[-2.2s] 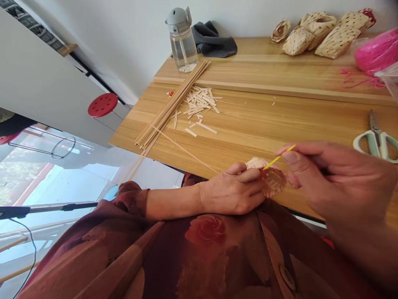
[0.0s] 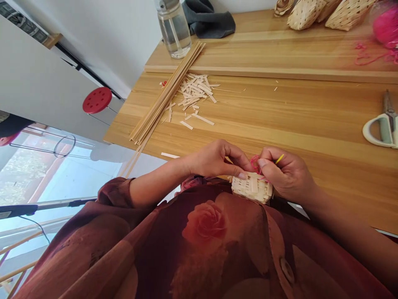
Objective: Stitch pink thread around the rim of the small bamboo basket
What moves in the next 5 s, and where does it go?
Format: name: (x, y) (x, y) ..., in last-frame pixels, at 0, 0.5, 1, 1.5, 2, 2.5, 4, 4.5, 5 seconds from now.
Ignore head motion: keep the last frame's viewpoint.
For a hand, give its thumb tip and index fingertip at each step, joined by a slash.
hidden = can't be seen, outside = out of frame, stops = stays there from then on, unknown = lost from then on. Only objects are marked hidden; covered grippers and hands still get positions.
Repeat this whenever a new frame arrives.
small woven bamboo basket: (252, 186) (253, 186) (254, 190) (253, 196) (251, 201) (255, 196) (254, 192) (255, 192) (256, 189)
yellow needle: (279, 159) (284, 161) (283, 162) (273, 167) (270, 168) (266, 160) (277, 153) (285, 161) (293, 157)
pink thread strand: (255, 164) (256, 164) (256, 167) (266, 180) (263, 178) (269, 187) (265, 181) (252, 163) (255, 166)
left hand: (252, 182)/(254, 175) (255, 180)/(251, 174) (262, 186)/(253, 181) (258, 188)/(252, 185) (260, 197)/(249, 189) (260, 193)/(251, 187) (256, 186)/(251, 183) (255, 185)/(247, 183) (256, 183)/(250, 182)
right hand: (252, 164)/(268, 173) (254, 160)/(272, 175) (254, 196)/(275, 178) (245, 195)/(269, 181) (244, 202)/(267, 184) (244, 173)/(259, 178) (249, 164)/(262, 172) (248, 167)/(256, 179) (252, 161)/(262, 177)

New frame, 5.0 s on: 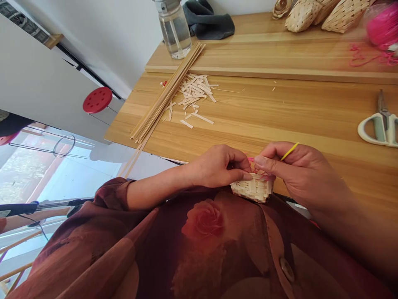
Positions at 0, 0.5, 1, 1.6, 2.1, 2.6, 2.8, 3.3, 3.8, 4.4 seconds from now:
small woven bamboo basket: (253, 184) (248, 171) (259, 146) (221, 114) (235, 123) (232, 119) (232, 120) (242, 129) (240, 134) (243, 149)
yellow needle: (289, 152) (278, 200) (249, 193) (272, 160) (239, 136) (241, 139) (241, 141) (243, 145) (238, 144) (247, 147)
pink thread strand: (252, 162) (259, 153) (256, 139) (249, 133) (239, 149) (234, 159) (234, 162) (241, 163) (242, 161) (245, 142)
left hand: (253, 179)/(248, 179) (259, 166)/(246, 168) (261, 159)/(249, 156) (225, 127)/(222, 129) (236, 132)/(227, 134) (234, 137)/(230, 139) (232, 143)/(233, 143) (239, 157)/(241, 150) (237, 157)/(235, 155) (245, 174)/(237, 176)
right hand: (249, 157)/(260, 172) (256, 176)/(254, 187) (251, 172)/(245, 175) (265, 161)/(265, 147) (241, 144)/(249, 163) (238, 144)/(249, 163) (238, 145)/(240, 161) (244, 147)/(252, 167) (245, 153)/(245, 163) (253, 150)/(248, 155)

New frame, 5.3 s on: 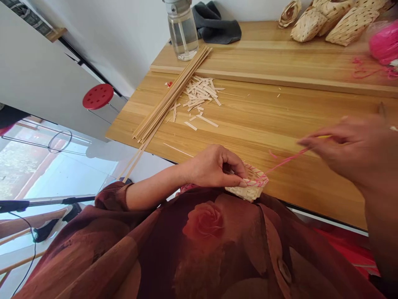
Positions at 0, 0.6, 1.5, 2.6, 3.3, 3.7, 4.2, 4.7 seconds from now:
small woven bamboo basket: (249, 184) (256, 189) hidden (250, 143) (246, 149) (245, 168) (246, 177) (246, 173)
yellow needle: (322, 137) (292, 125) (207, 296) (264, 162) (268, 158) (265, 165) (264, 169) (265, 162)
pink thread strand: (283, 162) (273, 154) (288, 163) (240, 155) (250, 164) (234, 177) (234, 181) (232, 177)
left hand: (249, 187)/(246, 184) (251, 197)/(253, 195) unknown
right hand: (303, 136)/(307, 141) (272, 121)/(297, 132) (158, 242)/(211, 234) (256, 154)/(257, 148) (259, 152)/(255, 140) (250, 167)/(255, 166) (247, 173)/(252, 175) (250, 169)/(255, 172)

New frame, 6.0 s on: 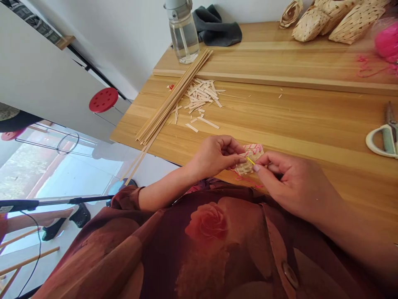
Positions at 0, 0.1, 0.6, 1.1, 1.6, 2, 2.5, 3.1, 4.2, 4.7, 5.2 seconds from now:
small woven bamboo basket: (249, 159) (249, 159) (249, 158) (247, 143) (273, 134) (273, 137) (260, 138) (256, 153) (245, 185) (251, 188) (259, 191)
yellow needle: (252, 162) (252, 161) (252, 163) (253, 160) (252, 157) (251, 154) (250, 150) hidden (347, 102) (300, 120) (310, 99)
pink thread strand: (248, 179) (247, 179) (247, 178) (248, 173) (256, 200) (257, 201) (272, 154) (259, 152) (293, 150) (277, 146) (278, 148)
left hand: (251, 160)/(243, 155) (252, 161)/(243, 155) (251, 162)/(242, 157) (249, 157)/(243, 159) (259, 176)/(260, 167) (262, 181)/(259, 171) (252, 171)/(248, 167) (254, 183)/(244, 184) (244, 185)/(247, 180) (252, 185)/(257, 182) (265, 191)/(263, 186)
right hand: (257, 168)/(259, 176) (257, 168)/(258, 176) (256, 169)/(257, 176) (253, 166)/(254, 174) (259, 170)/(259, 182) (258, 168)/(262, 187) (249, 168)/(250, 179) (250, 163)/(250, 171) (322, 109)/(325, 119) (271, 124)/(306, 129) (276, 105)/(307, 111)

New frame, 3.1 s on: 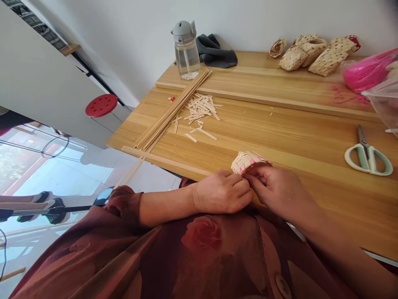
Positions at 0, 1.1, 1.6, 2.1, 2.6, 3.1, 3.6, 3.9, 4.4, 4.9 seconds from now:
small woven bamboo basket: (250, 164) (241, 195) (247, 197) (254, 201) (253, 199) (253, 202) (252, 201) (252, 200) stops
yellow needle: hidden (324, 124) (287, 136) (295, 119) (267, 180) (275, 174) (279, 174) (276, 172) stops
pink thread strand: (252, 163) (283, 162) (269, 158) (269, 161) (259, 174) (255, 178) (252, 183) (252, 182) (267, 185) (269, 183)
left hand: (249, 193)/(239, 194) (240, 195)/(243, 189) (247, 194)/(252, 191) (259, 200)/(257, 195) (257, 196)/(256, 191) (253, 203)/(249, 188) (249, 195)/(251, 192) (249, 191)/(250, 192) (248, 193)/(258, 192) (247, 188)/(258, 193)
right hand: (245, 174)/(244, 181) (305, 128)/(308, 136) (263, 138)/(293, 144) (267, 122)/(293, 129) (258, 190)/(269, 195) (244, 180)/(272, 188) (253, 180)/(274, 191) (254, 176)/(271, 188) (250, 194)/(271, 188) (253, 192)/(272, 187)

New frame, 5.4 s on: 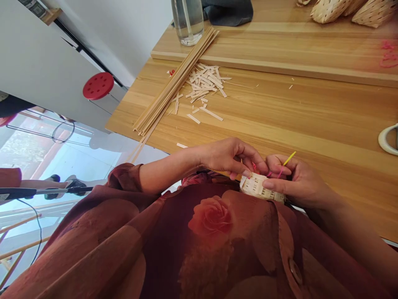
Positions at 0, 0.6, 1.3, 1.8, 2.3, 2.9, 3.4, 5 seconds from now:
small woven bamboo basket: (262, 187) (265, 189) (270, 189) (269, 187) (268, 188) (268, 188) (266, 192) (269, 196)
yellow needle: (289, 159) (305, 165) (303, 160) (288, 154) (288, 155) (292, 155) (292, 163) (325, 280)
pink thread strand: (277, 174) (283, 179) (289, 180) (285, 179) (280, 180) (278, 177) (280, 190) (266, 188)
left hand: (258, 182)/(265, 176) (261, 183)/(262, 179) (274, 182)/(276, 180) (263, 174)/(270, 178) (270, 187)/(262, 178) (273, 187)/(264, 178) (265, 193)/(262, 188) (250, 207)/(256, 221)
right hand: (263, 181)/(285, 176) (269, 181)/(298, 182) (287, 167)/(293, 180) (263, 166)/(280, 172) (260, 163)/(280, 175) (263, 161)/(280, 174) (265, 167)/(282, 182) (262, 236)/(277, 252)

